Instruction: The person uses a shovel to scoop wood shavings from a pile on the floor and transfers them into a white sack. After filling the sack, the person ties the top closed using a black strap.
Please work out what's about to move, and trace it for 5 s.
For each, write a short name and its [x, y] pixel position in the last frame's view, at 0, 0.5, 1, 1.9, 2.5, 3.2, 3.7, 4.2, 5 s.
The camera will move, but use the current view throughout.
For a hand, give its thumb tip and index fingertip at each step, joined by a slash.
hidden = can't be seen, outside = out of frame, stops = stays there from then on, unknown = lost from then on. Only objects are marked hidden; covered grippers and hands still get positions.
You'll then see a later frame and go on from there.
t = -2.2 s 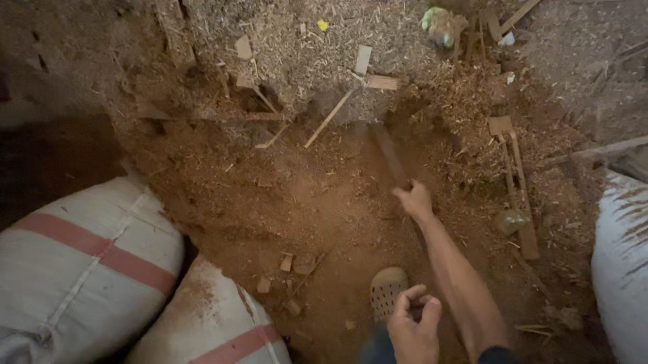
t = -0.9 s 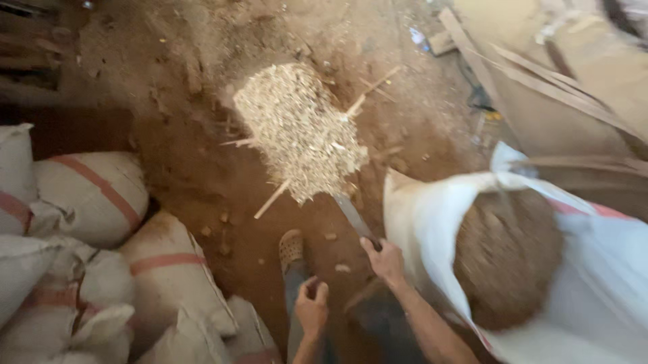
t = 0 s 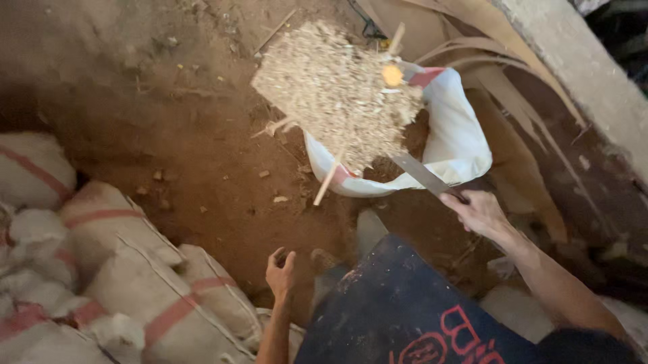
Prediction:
shovel with white blade and wooden handle: [399, 157] [467, 142] [484, 103] [447, 81] [229, 158] [178, 175] [182, 148] [200, 160] [167, 168]
open white sack with red stripe: [405, 136] [372, 101] [371, 108] [340, 113] stops
left hand: [292, 250]/[283, 245] [374, 160]/[348, 151] [367, 170]/[339, 153] [371, 156]/[362, 153] [273, 188]/[285, 188] [189, 212]/[204, 212] [177, 185]/[189, 187] [183, 179]/[190, 183] [180, 177]/[190, 187]
right hand: [444, 198]/[451, 203] [521, 169]/[538, 179] [573, 128]/[597, 128] [511, 131]/[520, 140] [286, 179]/[294, 186] [204, 189]/[213, 195] [206, 156]/[221, 155] [223, 165]/[229, 163] [194, 181]/[207, 182]

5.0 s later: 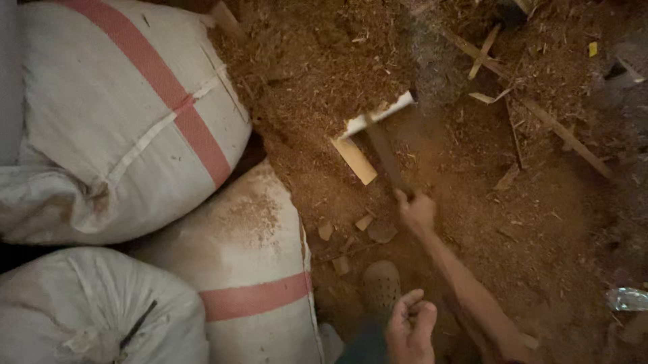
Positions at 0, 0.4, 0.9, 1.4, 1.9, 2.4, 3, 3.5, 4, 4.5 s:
shovel with white blade and wooden handle: [373, 127] [361, 140] [394, 161] [499, 301] outside outside outside outside outside outside
left hand: [425, 298]/[416, 298] [426, 299]/[416, 299] [419, 310]/[405, 299] outside outside outside outside outside outside outside
right hand: [399, 196]/[413, 206] [377, 174]/[385, 178] [416, 205]/[427, 214] [525, 352]/[535, 348] outside outside outside outside outside outside

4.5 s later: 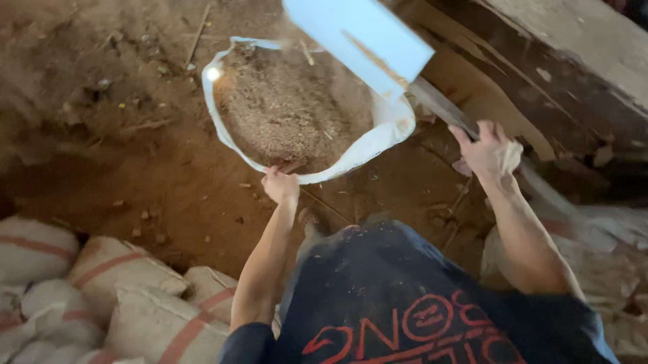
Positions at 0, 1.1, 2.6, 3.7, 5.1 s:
shovel with white blade and wooden handle: [415, 88] [418, 110] [413, 70] stops
open white sack with red stripe: [302, 109] [258, 122] [311, 104] [293, 138] [252, 145]
left hand: [290, 176]/[276, 168] [336, 165]/[322, 148] [254, 91]/[208, 82] [214, 171]/[228, 169] [152, 205]/[154, 212]
right hand: [452, 129]/[479, 129] [438, 122]/[444, 124] [399, 123]/[397, 118] [394, 138]/[392, 143] [348, 47]/[342, 50]

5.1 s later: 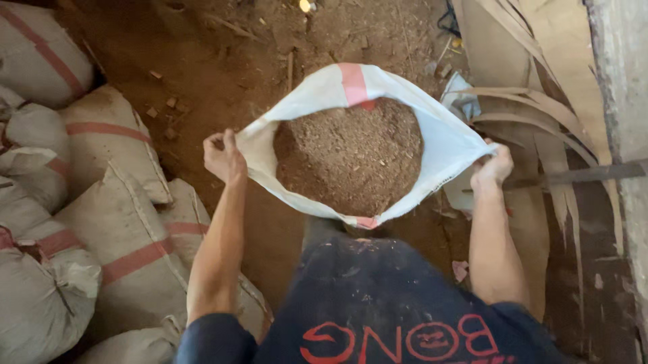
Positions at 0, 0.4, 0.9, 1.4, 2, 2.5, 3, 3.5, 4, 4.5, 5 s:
open white sack with red stripe: [354, 150] [334, 146] [327, 184] stops
black strap: hidden hidden hidden outside outside outside [326, 164] [261, 318] [310, 279] [335, 252] [364, 221]
left hand: [230, 130]/[224, 136] [245, 136]/[240, 134] [350, 137]/[346, 129] [405, 132]/[401, 128] [415, 110]/[410, 111] [446, 28]/[453, 37] [189, 136]/[213, 145] [140, 279]/[170, 281] [165, 298]/[189, 297] [161, 259]/[196, 250] [210, 221]/[225, 228]
right hand: [498, 139]/[488, 135] [439, 149]/[465, 148] [430, 132]/[443, 121] outside outside [424, 133]/[423, 145] [499, 172]/[498, 171] [465, 233]/[464, 200] [504, 166]/[493, 164] unknown

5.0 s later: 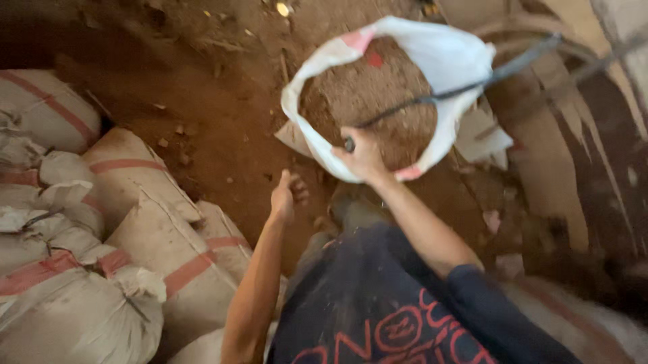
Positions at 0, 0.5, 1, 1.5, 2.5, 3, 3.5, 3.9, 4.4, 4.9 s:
open white sack with red stripe: [381, 99] [390, 99] [402, 119] [419, 100] [405, 95] [407, 98] stops
black strap: [456, 92] [402, 79] [423, 75] [444, 72] [415, 87] [406, 79] [407, 84] [407, 85] [404, 85] [402, 82]
left hand: [287, 171]/[299, 178] [300, 130]/[330, 146] [348, 155]/[350, 162] [355, 144]/[358, 148] [338, 153]/[334, 149] [340, 163]/[336, 165] [346, 156]/[349, 159] [349, 141]/[339, 142] stops
right hand: [333, 150]/[342, 130] [310, 147]/[315, 146] [361, 152]/[353, 137] [358, 141]/[360, 131] [337, 139]/[334, 135] [339, 142]/[334, 136] [342, 157]/[343, 149] [367, 130]/[366, 136] [366, 127]/[367, 137] [350, 140]/[352, 139]

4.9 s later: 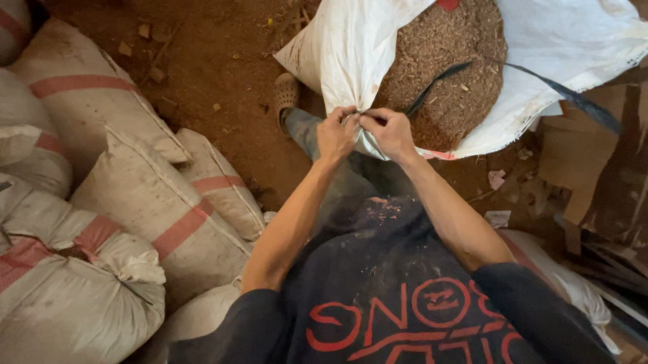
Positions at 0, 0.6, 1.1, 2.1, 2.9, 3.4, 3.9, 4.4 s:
open white sack with red stripe: [456, 69] [462, 78] [466, 58] [442, 64] [456, 54] [444, 61] [434, 60] [452, 80]
black strap: [466, 66] [491, 77] [491, 75] [460, 95] [412, 91] [406, 99] [406, 114] [414, 122]
left hand: [357, 115]/[353, 109] [363, 122]/[363, 107] [373, 130]/[369, 111] [340, 97]/[333, 96] [368, 106]/[369, 108] [368, 111]/[372, 115] [371, 110]/[374, 109] [368, 121]/[372, 126]
right hand: [365, 120]/[368, 114] [380, 118]/[375, 115] [379, 113]/[368, 119] [385, 133]/[390, 142] [382, 121]/[389, 144] [377, 126]/[387, 147] [378, 133]/[389, 154] [434, 100]/[440, 118]

